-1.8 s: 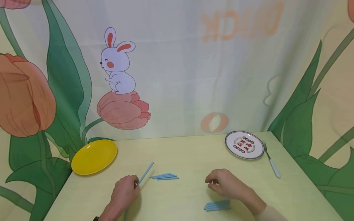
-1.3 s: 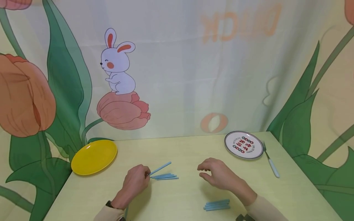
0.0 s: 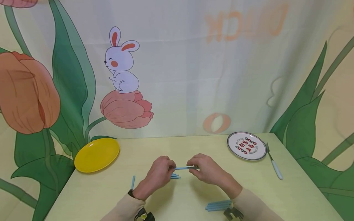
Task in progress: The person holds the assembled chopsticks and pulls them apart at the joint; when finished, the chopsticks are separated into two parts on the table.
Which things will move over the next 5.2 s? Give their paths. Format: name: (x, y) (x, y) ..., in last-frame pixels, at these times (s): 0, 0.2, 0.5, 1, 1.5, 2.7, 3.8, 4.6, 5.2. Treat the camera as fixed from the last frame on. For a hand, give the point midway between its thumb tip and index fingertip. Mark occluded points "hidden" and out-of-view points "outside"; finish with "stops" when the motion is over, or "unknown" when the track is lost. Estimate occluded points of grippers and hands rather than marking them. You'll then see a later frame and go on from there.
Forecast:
blue chopstick handle half: (187, 168) (187, 168) (188, 168) (214, 160) (210, 164) (212, 175) (215, 183) (216, 187) (216, 191)
blue chopstick tip half: (173, 169) (173, 169) (175, 169) (166, 167) (158, 165) (161, 166) (162, 169) (162, 171) (162, 173)
right hand: (187, 164) (187, 165) (188, 163) (208, 156) (207, 160) (209, 170) (210, 178) (211, 182) (212, 185)

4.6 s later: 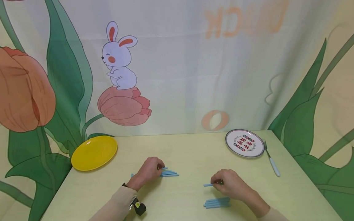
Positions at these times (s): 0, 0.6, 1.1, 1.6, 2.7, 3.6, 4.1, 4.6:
blue chopstick handle half: (214, 185) (214, 188) (215, 190) (214, 192) (215, 196) stops
left hand: (164, 164) (164, 165) (164, 166) (163, 165) (149, 172) (138, 185) (137, 190) (135, 192)
right hand: (210, 179) (210, 182) (211, 184) (210, 186) (210, 188) (210, 191) stops

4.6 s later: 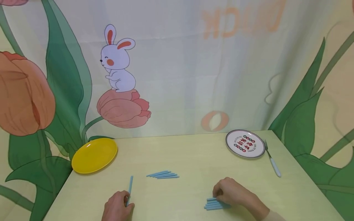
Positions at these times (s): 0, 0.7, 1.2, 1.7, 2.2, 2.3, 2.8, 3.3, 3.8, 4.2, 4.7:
blue chopstick handle half: (131, 186) (131, 186) (134, 180) (147, 168) (161, 161) (163, 160) (172, 157) (179, 156) (183, 156) stops
blue chopstick tip half: (128, 202) (128, 201) (128, 195) (138, 180) (149, 169) (151, 167) (159, 161) (166, 158) (169, 157) stops
left hand: (135, 194) (134, 195) (132, 187) (143, 173) (153, 164) (154, 163) (162, 156) (169, 153) (173, 153) stops
right hand: (212, 192) (212, 192) (212, 184) (206, 168) (197, 158) (196, 156) (189, 152) (186, 151) (184, 152) (185, 152) (187, 152)

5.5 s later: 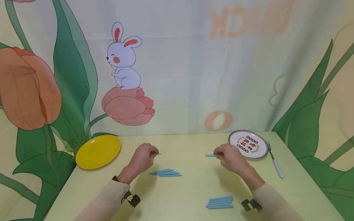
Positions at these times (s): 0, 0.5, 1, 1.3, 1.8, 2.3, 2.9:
blue chopstick handle half: (216, 156) (215, 158) (216, 162) (217, 165) (217, 173) (218, 182) hidden
blue chopstick tip half: (155, 155) (156, 156) (158, 157) (159, 158) (161, 159) (163, 163) hidden
left hand: (159, 150) (160, 152) (162, 153) (163, 154) (165, 155) (166, 159) unknown
right hand: (213, 152) (212, 155) (213, 158) (213, 161) (214, 168) (214, 176) unknown

